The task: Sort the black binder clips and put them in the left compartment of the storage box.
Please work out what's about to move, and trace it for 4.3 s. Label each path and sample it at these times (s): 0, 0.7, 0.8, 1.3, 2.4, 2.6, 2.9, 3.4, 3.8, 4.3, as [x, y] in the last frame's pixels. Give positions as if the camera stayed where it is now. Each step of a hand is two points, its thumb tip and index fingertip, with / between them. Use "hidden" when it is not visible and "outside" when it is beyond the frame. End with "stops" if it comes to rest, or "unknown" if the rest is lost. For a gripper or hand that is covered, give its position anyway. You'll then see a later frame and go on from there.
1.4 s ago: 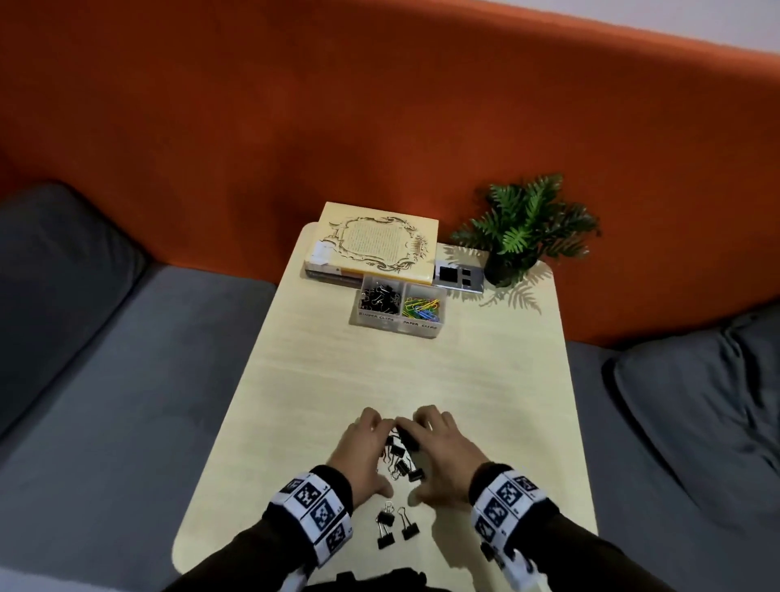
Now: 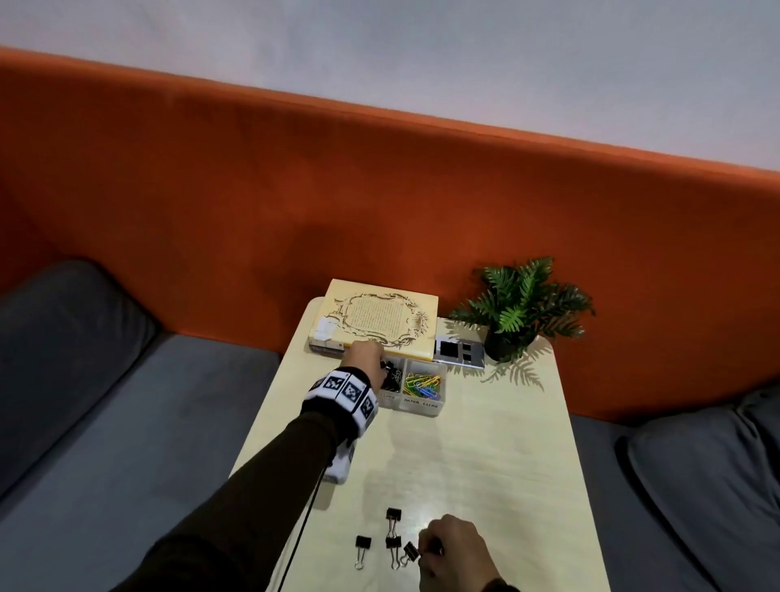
black binder clip: [434, 546] [381, 367] hidden hidden hidden hidden hidden hidden hidden hidden
black binder clip: [363, 546] [363, 546] [363, 546] hidden [392, 367] hidden hidden hidden hidden hidden
black binder clip: [394, 516] [394, 516] [394, 516] [395, 553] hidden hidden hidden hidden hidden hidden
black binder clip: [411, 552] [411, 552] [411, 552] [416, 553] [428, 506] [417, 423] [380, 369] hidden hidden hidden
black binder clip: outside outside outside outside outside outside outside outside outside [387, 367]
black binder clip: outside outside outside outside outside outside outside outside outside [426, 549]
left hand: [381, 370]/[380, 363] [375, 559]/[365, 502] [381, 573]/[368, 511] [410, 551]/[386, 518] [394, 376]/[391, 363] [384, 392]/[380, 373] [358, 514]/[362, 492] outside outside [391, 384]/[387, 372]
right hand: [425, 550]/[417, 546] [376, 382]/[375, 354] [387, 447]/[367, 417] [405, 568]/[398, 527] [432, 528]/[420, 525] [410, 438]/[404, 435] [383, 367]/[380, 361] outside outside [423, 558]/[426, 558]

